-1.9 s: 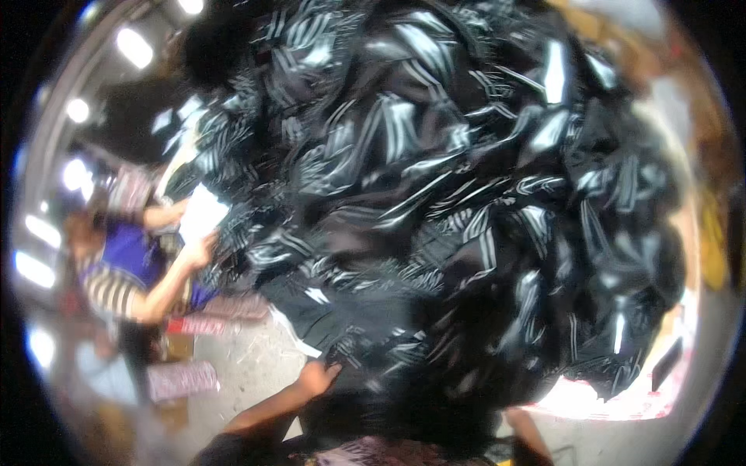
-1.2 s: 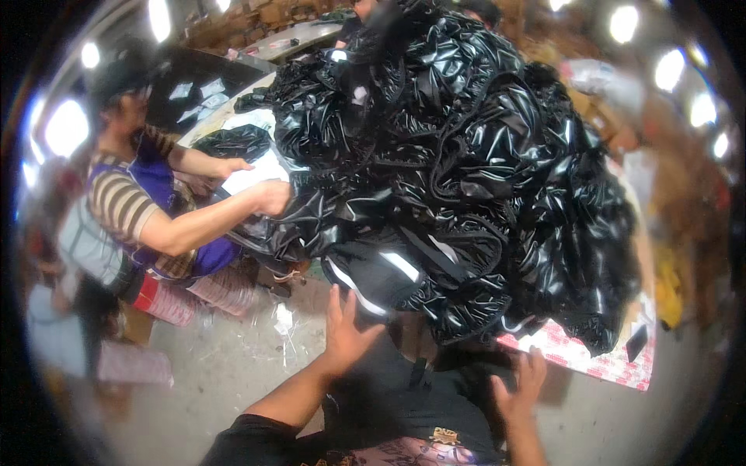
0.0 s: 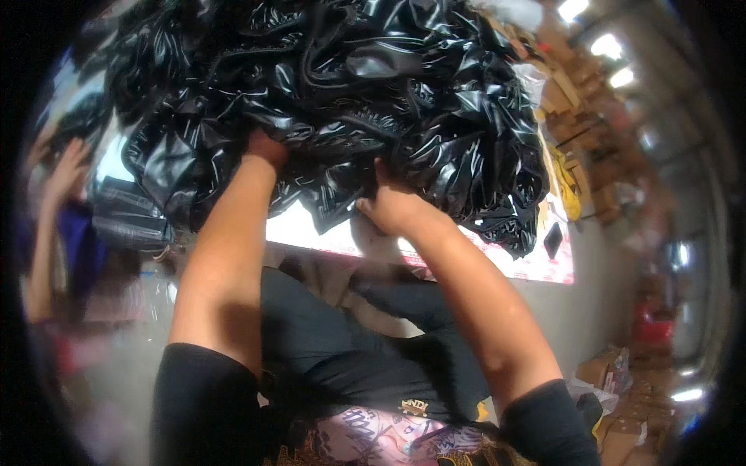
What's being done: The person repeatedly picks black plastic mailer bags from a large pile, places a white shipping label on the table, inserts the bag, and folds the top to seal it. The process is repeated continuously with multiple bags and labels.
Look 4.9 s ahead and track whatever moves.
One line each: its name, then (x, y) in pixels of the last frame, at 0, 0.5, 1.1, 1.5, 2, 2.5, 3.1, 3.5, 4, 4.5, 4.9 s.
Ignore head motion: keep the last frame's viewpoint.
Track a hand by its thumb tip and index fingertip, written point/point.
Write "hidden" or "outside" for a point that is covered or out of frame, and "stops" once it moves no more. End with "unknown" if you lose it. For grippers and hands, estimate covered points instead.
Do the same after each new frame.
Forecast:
pile of glossy black covers: (338, 111) (365, 85) (395, 87) (382, 84) (385, 91) (380, 92) (354, 86) (375, 78) (368, 79) (349, 79) (322, 66)
left hand: (286, 138)/(279, 121) (266, 183)/(257, 156) (346, 195)/(326, 171) (332, 194)/(316, 172) (334, 197)/(324, 177) (336, 196)/(324, 176) (337, 204)/(331, 180) (347, 227)/(352, 178) (380, 192)/(384, 139) (405, 163)/(415, 127) (426, 171)/(432, 137)
right hand: (361, 207)/(379, 160) (387, 221)/(399, 169) (378, 229)/(372, 209) (423, 294)/(434, 271) (441, 237)/(453, 210) (537, 238)/(557, 236) (467, 243)/(481, 216) (394, 229)/(408, 190) (421, 190)/(424, 171) (440, 153)/(456, 136) (455, 165)/(456, 147)

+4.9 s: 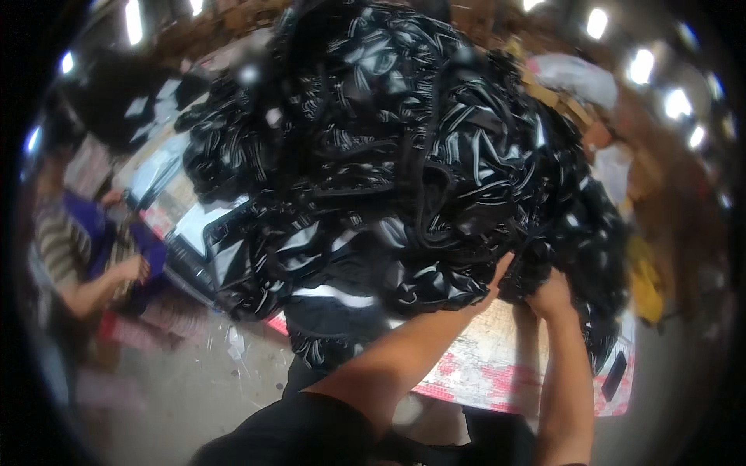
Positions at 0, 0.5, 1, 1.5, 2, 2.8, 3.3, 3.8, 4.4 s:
pile of glossy black covers: (408, 175) (427, 166) stops
black cover with reflective stripe: (332, 309) (332, 309) (380, 311) (501, 330) (639, 151) (580, 181) (580, 181) hidden hidden
black cover with reflective stripe: hidden hidden (332, 250) (332, 250) (353, 273) (381, 303) (457, 338) (603, 137) (582, 155)
crumpled glossy black cover: (245, 262) (245, 262) (245, 262) (245, 262) (245, 262) (245, 262) (300, 298) (315, 290) (329, 307)
crumpled glossy black cover: hidden hidden hidden hidden (480, 310) (480, 310) (480, 310) (480, 310) (507, 342)
left hand: (500, 292)/(509, 258) (364, 387)/(372, 354) (373, 353)/(394, 337) (366, 317)/(356, 273) (367, 319)/(363, 283) (378, 362)/(380, 351) (324, 301)/(321, 270) (329, 294)/(330, 272) (336, 312)/(339, 292)
right hand: (530, 287)/(534, 267) (438, 360)/(472, 321) (380, 338)/(395, 293) (528, 329)/(529, 320) (652, 197)/(651, 177) (406, 348)/(402, 331) (521, 344)/(534, 339) (651, 153)/(670, 139) (519, 353)/(526, 335)

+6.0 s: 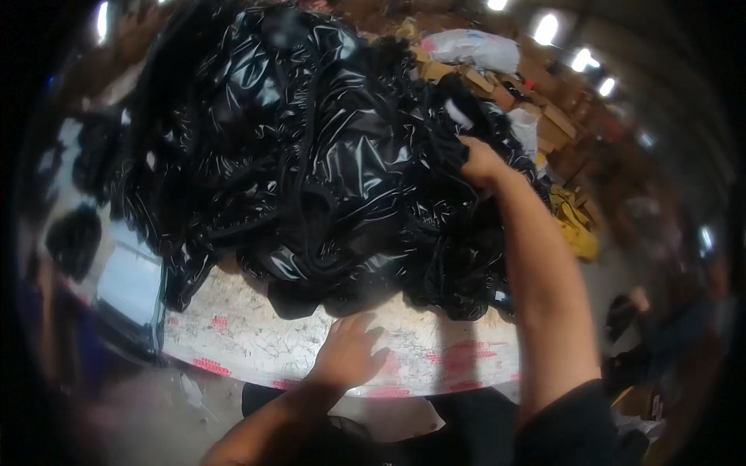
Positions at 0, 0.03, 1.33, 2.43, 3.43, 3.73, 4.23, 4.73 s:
pile of glossy black covers: (321, 163) (324, 164) (252, 149) stops
left hand: (384, 352)/(378, 329) (385, 351)/(380, 329) (126, 319)/(129, 319) (139, 319)/(142, 321) (120, 309)/(116, 308) (126, 304)/(123, 307) (120, 303)/(115, 307) (129, 307)/(117, 305)
right hand: (452, 165)/(454, 134) (457, 164)/(457, 130) (414, 337)/(414, 323) (423, 332)/(418, 322) (420, 333)/(414, 321) (425, 334)/(419, 322) (418, 336)/(414, 324) (418, 338)/(415, 326)

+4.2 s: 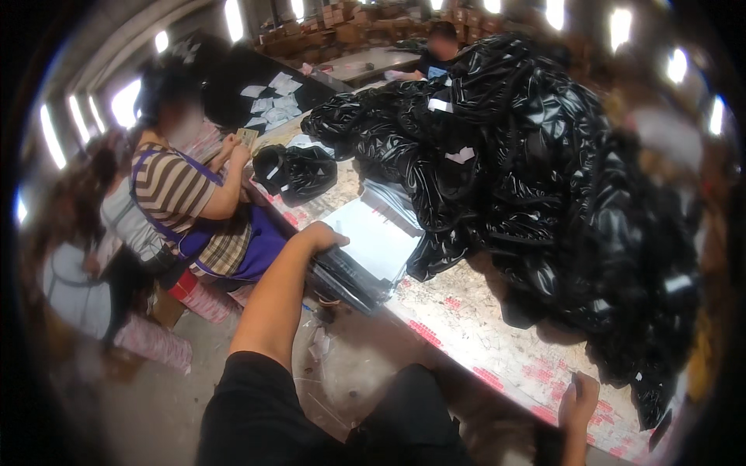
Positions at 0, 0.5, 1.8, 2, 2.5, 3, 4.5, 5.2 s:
stack of white and black mailer bags: (366, 245) (373, 245) (378, 250) (388, 255) (474, 378) (552, 381) (553, 376) (556, 376)
left hand: (346, 241)/(332, 241) (352, 248)/(336, 241) (355, 240)/(348, 224) (363, 265)/(361, 252) (435, 393)/(434, 373) (538, 369)/(538, 331) (523, 316)/(514, 305) (517, 334)/(520, 322)
right hand: (575, 389)/(578, 377) (574, 390)/(579, 379) (574, 389)/(579, 377) (574, 387)/(581, 375) (510, 368)/(507, 365) (582, 366)/(588, 357) (586, 356)/(598, 345) (675, 394)/(680, 411)

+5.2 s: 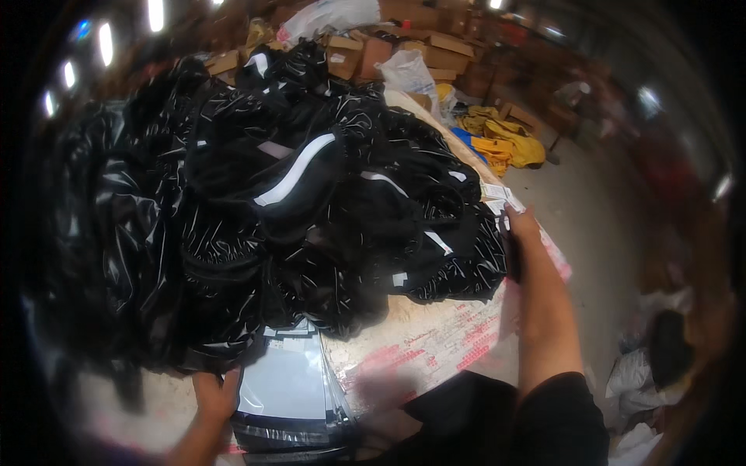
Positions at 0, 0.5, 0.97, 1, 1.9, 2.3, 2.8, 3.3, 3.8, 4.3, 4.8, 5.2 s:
stack of small white labels: (501, 200) (497, 185) (421, 314) (410, 329) (397, 337) stops
stack of yellow printed cards: hidden hidden (489, 204) (489, 204) (489, 204) (475, 188) (461, 173) (461, 177) (477, 165) (493, 152) (261, 440) (196, 437)
left hand: (234, 372)/(228, 357) (242, 372)/(231, 353) (241, 368)/(231, 355) (242, 366)/(232, 352) (233, 377)/(223, 351) (235, 377)/(220, 348) (240, 380)/(232, 357) (242, 382)/(235, 360) (250, 375)/(244, 366) (261, 363)/(252, 361) (257, 417)/(247, 384) (213, 434)/(205, 415)
right hand: (504, 205)/(532, 205) (498, 197)/(514, 161) (436, 323)/(424, 263) (423, 342)/(408, 284) (446, 176)/(445, 175) (453, 173)/(458, 172) (463, 194)/(475, 192) (466, 194)/(469, 183) (481, 174)/(487, 170) (507, 142)/(511, 134) (324, 388)/(329, 345) (251, 458)/(247, 408)

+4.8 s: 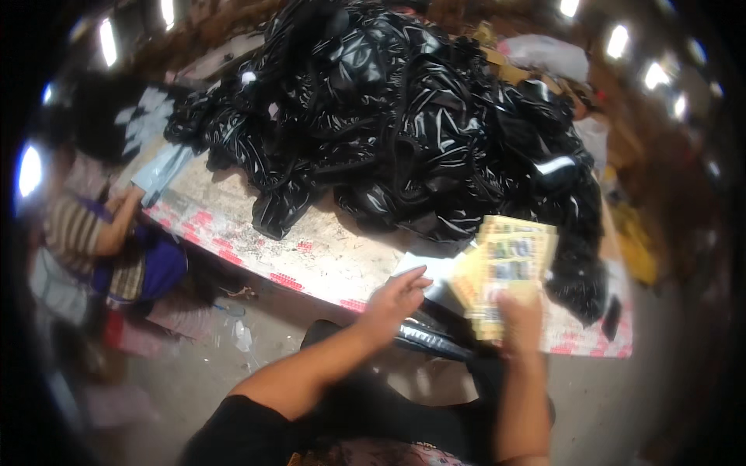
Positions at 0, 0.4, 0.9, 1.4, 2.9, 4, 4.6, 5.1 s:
stack of small white labels: (531, 303) (531, 303) (523, 294) (535, 297) (296, 249) stops
stack of yellow printed cards: (507, 274) (362, 279) (322, 252) (328, 257) stops
single yellow printed card: hidden hidden hidden hidden hidden hidden (350, 255) (422, 320)
left hand: (420, 295)/(421, 271) (346, 293)/(345, 277) (307, 255)/(295, 243) (383, 304)/(379, 274) (318, 250)/(312, 241) (423, 300)/(420, 292) (327, 280)/(330, 269) (389, 331)/(408, 322)
right hand: (500, 293)/(509, 273) (384, 324)/(402, 289) (513, 305)/(537, 289) (521, 313)/(541, 288) (452, 325)/(446, 310) (451, 327)/(448, 307) (450, 327)/(447, 306) (451, 331)/(447, 299)

